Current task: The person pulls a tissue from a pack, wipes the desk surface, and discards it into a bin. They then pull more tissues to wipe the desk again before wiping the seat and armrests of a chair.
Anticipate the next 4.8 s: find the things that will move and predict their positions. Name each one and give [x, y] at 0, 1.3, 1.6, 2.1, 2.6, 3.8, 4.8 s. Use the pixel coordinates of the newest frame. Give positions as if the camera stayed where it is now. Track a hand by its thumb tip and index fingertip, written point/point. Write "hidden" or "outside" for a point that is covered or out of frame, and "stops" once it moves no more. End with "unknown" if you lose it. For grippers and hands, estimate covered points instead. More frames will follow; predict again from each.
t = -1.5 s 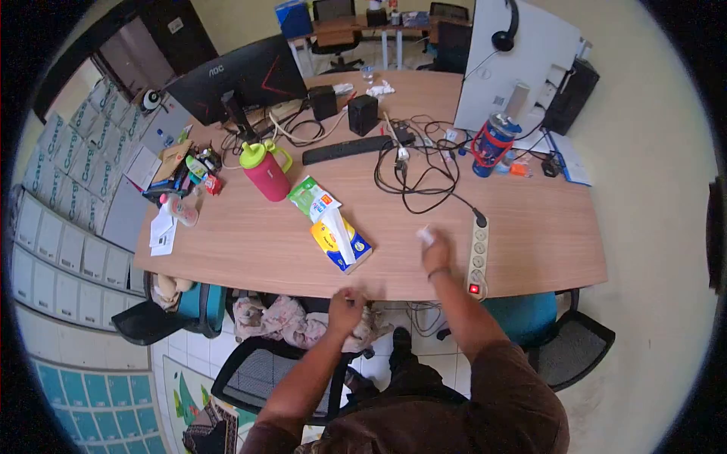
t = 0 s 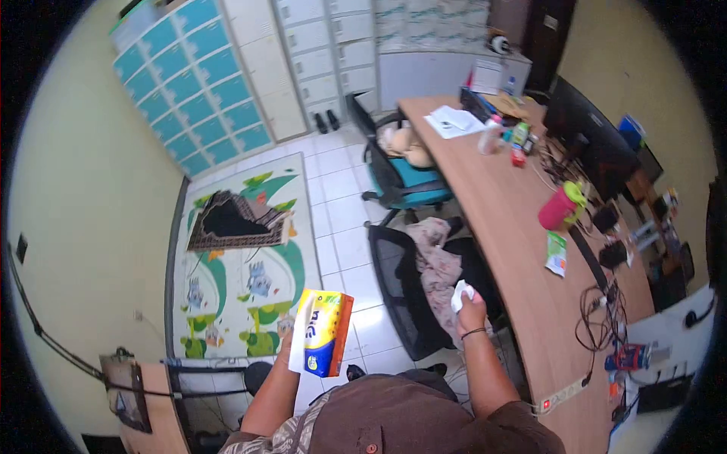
yellow and blue tissue pack: [321, 333] [256, 211] [266, 167] [294, 95] [326, 68] [402, 47] [470, 60]
crumpled white tissue: [461, 295] [346, 165] [329, 113] [339, 74] [356, 67] [410, 48] [441, 110]
left hand: [302, 322]/[319, 311] [247, 213]/[256, 217] [259, 169]/[266, 174] [288, 97]/[293, 101] [322, 70]/[324, 73] [404, 49]/[408, 51] [472, 60]/[472, 66]
right hand: [462, 288]/[461, 281] [346, 162]/[347, 159] [331, 112]/[331, 108] [340, 72]/[341, 71] [357, 66]/[361, 65] [410, 46]/[412, 48] [444, 110]/[442, 112]

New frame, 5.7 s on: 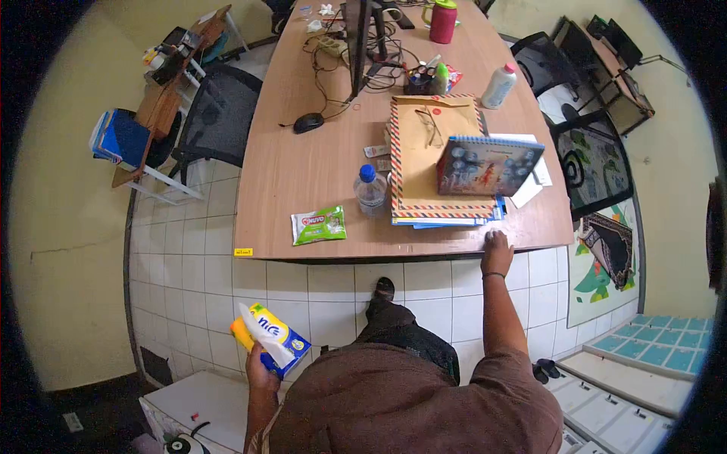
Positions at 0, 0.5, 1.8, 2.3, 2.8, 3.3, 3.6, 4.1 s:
yellow and blue tissue pack: [270, 339] [265, 312] [187, 269] [181, 254] [159, 223] [159, 209] [163, 218] [168, 220]
crumpled white tissue: [491, 235] [386, 249] [293, 229] [277, 201] [248, 218] [244, 225] [247, 221] [275, 239]
left hand: [257, 337]/[264, 329] [254, 307]/[260, 302] [181, 266]/[185, 262] [177, 248]/[181, 244] [156, 218]/[160, 215] [157, 204]/[161, 200] [162, 214]/[166, 210] [167, 214]/[171, 210]
right hand: [490, 241]/[492, 231] [393, 259]/[388, 246] [292, 239]/[292, 226] [279, 208]/[281, 197] [243, 219]/[252, 217] [240, 234]/[245, 224] [243, 227]/[249, 221] [269, 245]/[274, 240]

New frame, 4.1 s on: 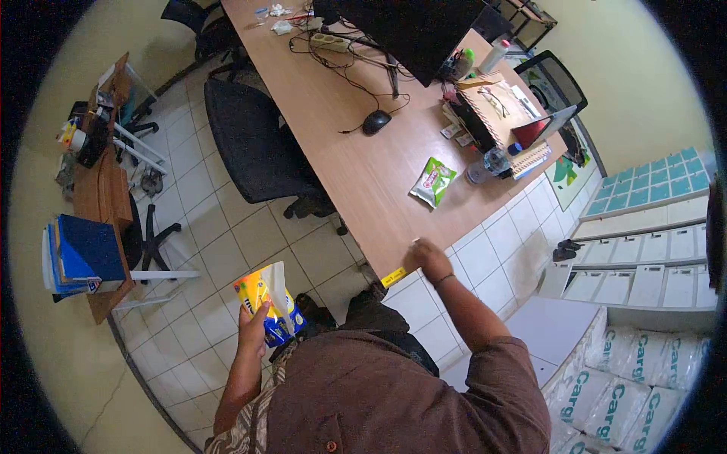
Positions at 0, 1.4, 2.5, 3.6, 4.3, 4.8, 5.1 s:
yellow and blue tissue pack: [270, 305] [300, 270] [333, 276] [340, 354] [348, 406] outside outside
crumpled white tissue: [415, 243] [458, 240] [418, 379] [345, 447] outside outside outside
left hand: [267, 299]/[262, 292] [295, 261]/[293, 253] [337, 271]/[342, 264] [346, 362]/[351, 356] [360, 415]/[360, 412] outside outside
right hand: [415, 252]/[411, 245] [468, 237]/[462, 229] [429, 385]/[431, 374] outside/[357, 449] outside outside outside

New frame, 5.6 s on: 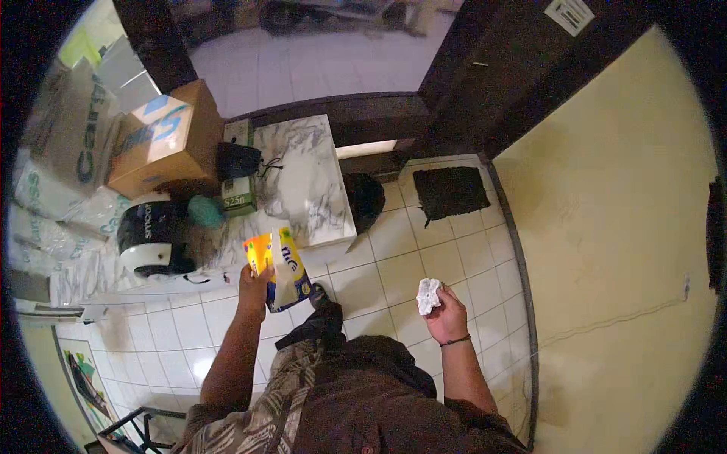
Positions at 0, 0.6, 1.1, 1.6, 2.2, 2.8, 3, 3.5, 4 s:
yellow and blue tissue pack: [278, 268] [292, 231] [289, 220] [289, 220] [289, 220] [289, 220] [289, 220] hidden hidden
crumpled white tissue: [428, 296] [393, 184] hidden hidden hidden hidden hidden hidden hidden
folded white tissue: hidden hidden [276, 214] [362, 195] [346, 436] outside outside outside outside
left hand: [270, 264]/[264, 260] [276, 224]/[268, 219] [277, 215]/[270, 223] [382, 232]/[383, 213] outside outside outside outside outside
right hand: [442, 283]/[436, 275] [398, 174]/[391, 178] [377, 178]/[376, 181] [369, 201]/[360, 160] [324, 422]/[312, 411] outside outside outside outside

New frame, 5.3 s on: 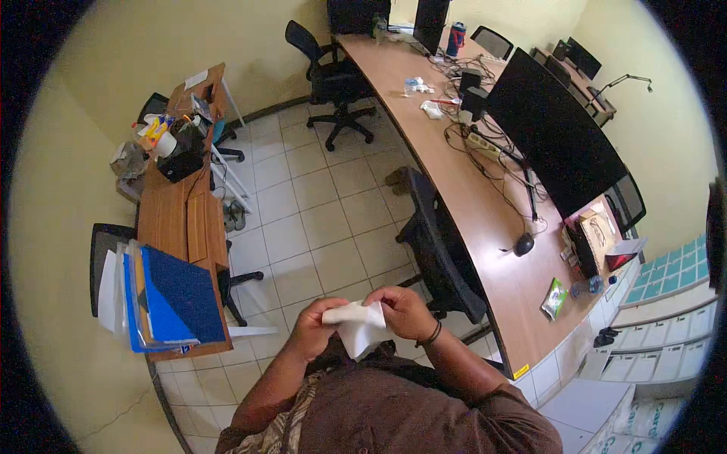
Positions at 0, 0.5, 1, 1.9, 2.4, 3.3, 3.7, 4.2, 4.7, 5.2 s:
folded white tissue: [358, 326] [319, 205] [320, 139] [306, 73] [308, 59] [316, 44] [322, 33] [363, 41] [352, 42] [350, 42]
left hand: [344, 318]/[345, 301] [293, 202]/[298, 200] [301, 138]/[308, 136] [301, 63]/[307, 66] [305, 56]/[307, 60] [314, 46]/[315, 48] [297, 28]/[299, 28] [299, 30]/[299, 29] [295, 36]/[294, 35] [292, 36]/[291, 34]
right hand: [377, 303]/[369, 304] [354, 195]/[340, 194] [347, 130]/[340, 129] [317, 70]/[320, 68] [312, 56]/[317, 56] [322, 38]/[324, 39] [326, 30]/[330, 32] [363, 40]/[365, 41] [350, 43]/[353, 43] [345, 41]/[348, 44]

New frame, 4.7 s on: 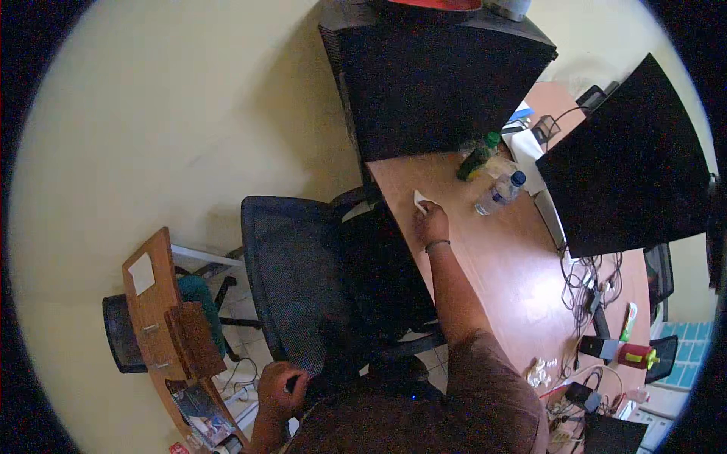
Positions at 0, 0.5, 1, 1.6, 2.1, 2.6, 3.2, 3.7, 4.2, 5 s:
folded white tissue: [420, 202] [410, 189] [444, 165] [393, 177] [444, 222] [509, 232] [510, 214] [526, 208] [551, 260] [552, 269]
left hand: [305, 375]/[299, 370] [298, 376]/[293, 373] [293, 377]/[290, 375] [302, 375]/[298, 375] [334, 364]/[332, 360] [371, 363]/[368, 359] [356, 367]/[353, 360] [360, 369]/[356, 364] [370, 370]/[369, 364] [388, 390]/[388, 381]
right hand: [417, 210]/[422, 201] [400, 190]/[406, 192] [436, 164]/[447, 161] [385, 186]/[386, 181] [411, 251]/[429, 223] [474, 230]/[496, 220] [490, 222]/[500, 208] [507, 209]/[517, 200] [531, 249]/[546, 246] [532, 256]/[541, 255]

